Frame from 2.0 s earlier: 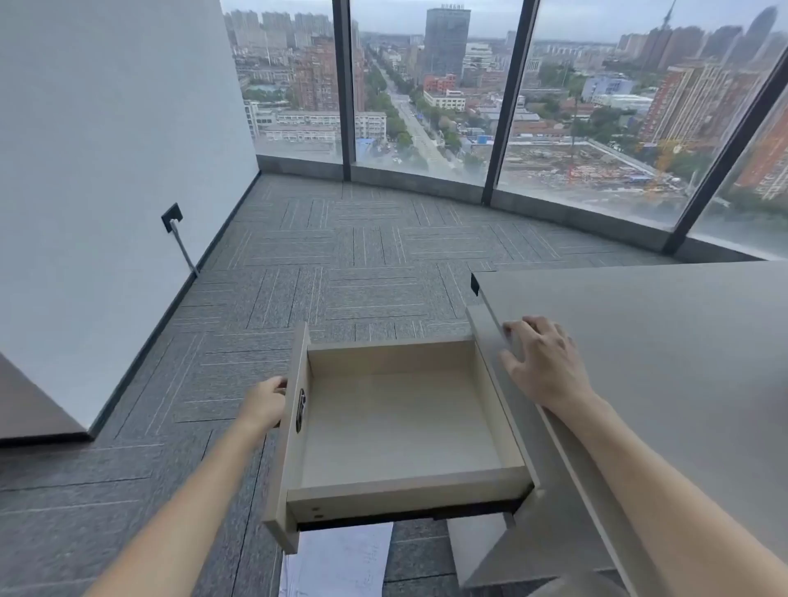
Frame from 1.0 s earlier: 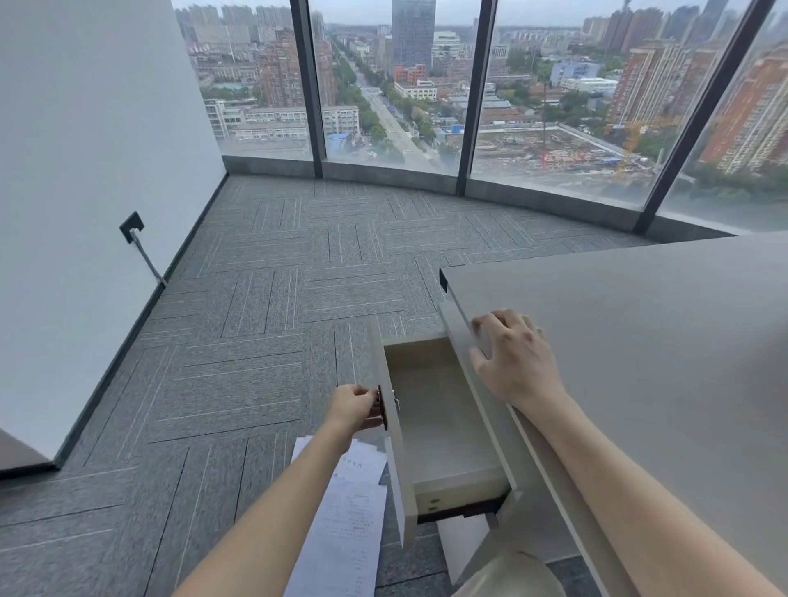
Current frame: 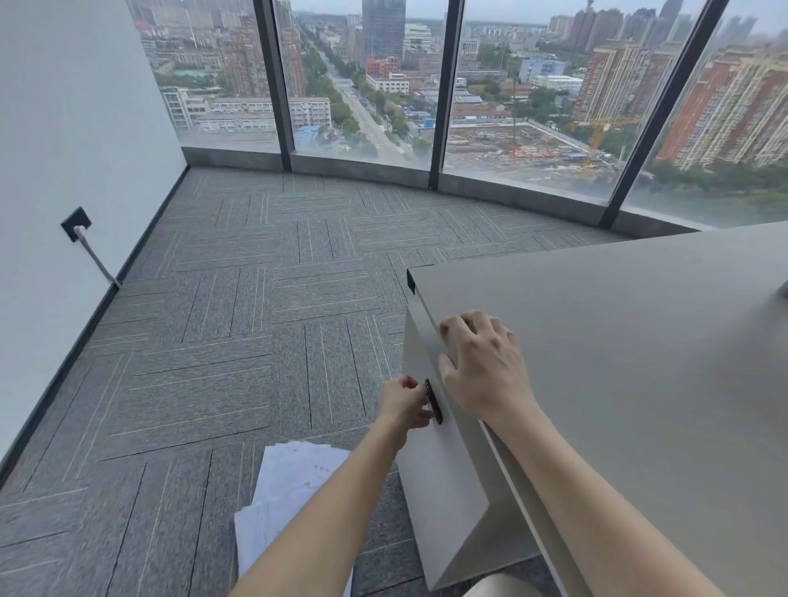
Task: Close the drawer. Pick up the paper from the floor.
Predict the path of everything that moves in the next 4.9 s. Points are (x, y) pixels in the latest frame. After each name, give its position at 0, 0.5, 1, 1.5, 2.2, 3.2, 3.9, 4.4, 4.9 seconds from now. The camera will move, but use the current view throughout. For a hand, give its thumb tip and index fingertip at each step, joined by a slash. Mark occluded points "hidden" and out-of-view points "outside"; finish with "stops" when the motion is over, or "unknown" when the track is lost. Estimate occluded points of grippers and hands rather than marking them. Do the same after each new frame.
left hand: (429, 383)/(425, 393) (429, 391)/(422, 396) (422, 395)/(425, 397) (370, 414)/(373, 440) (217, 474)/(216, 484) (227, 497)/(223, 499) (250, 555)/(235, 555) (267, 523)/(261, 525) (270, 527)/(268, 515)
right hand: (447, 355)/(448, 337) (445, 355)/(447, 335) (447, 354)/(448, 337) (448, 358)/(447, 338) (341, 440)/(345, 409) (295, 485)/(307, 476) (337, 535)/(356, 528) (336, 521)/(349, 516) (328, 515)/(340, 508)

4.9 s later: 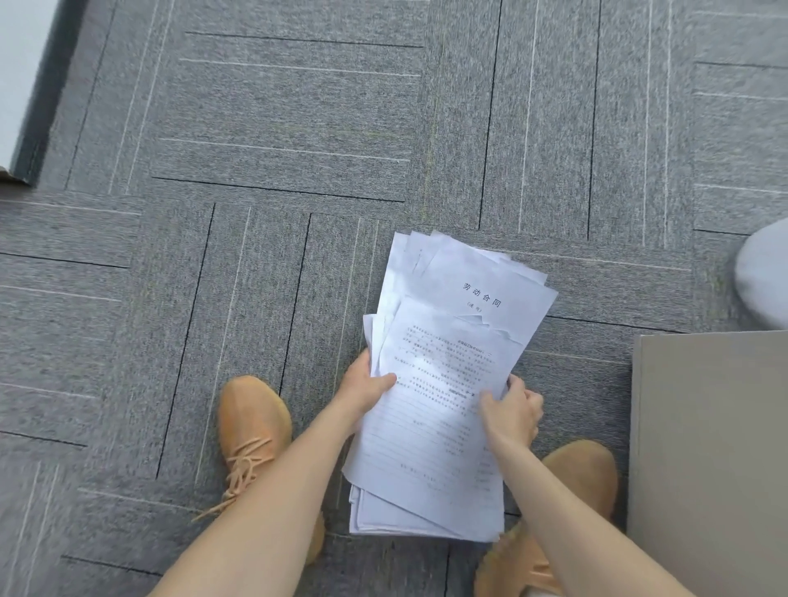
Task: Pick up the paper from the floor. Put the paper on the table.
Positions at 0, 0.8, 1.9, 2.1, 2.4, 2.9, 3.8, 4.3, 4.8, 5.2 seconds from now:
left hand: (393, 380)/(391, 355) (319, 249)/outside unknown

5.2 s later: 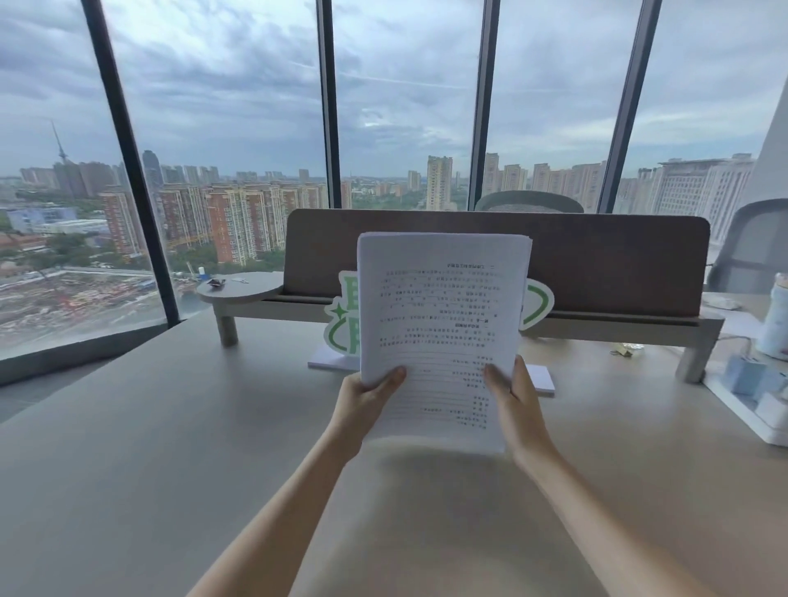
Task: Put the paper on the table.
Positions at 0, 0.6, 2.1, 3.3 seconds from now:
stack of white printed papers: (441, 342) (379, 380) (186, 401) (184, 393)
left hand: (404, 374)/(406, 375) (338, 387)/(349, 399) (121, 399)/(131, 396) (101, 391)/(115, 385)
right hand: (481, 366)/(482, 350) (435, 386)/(428, 366) (249, 387)/(241, 386) (228, 384)/(228, 383)

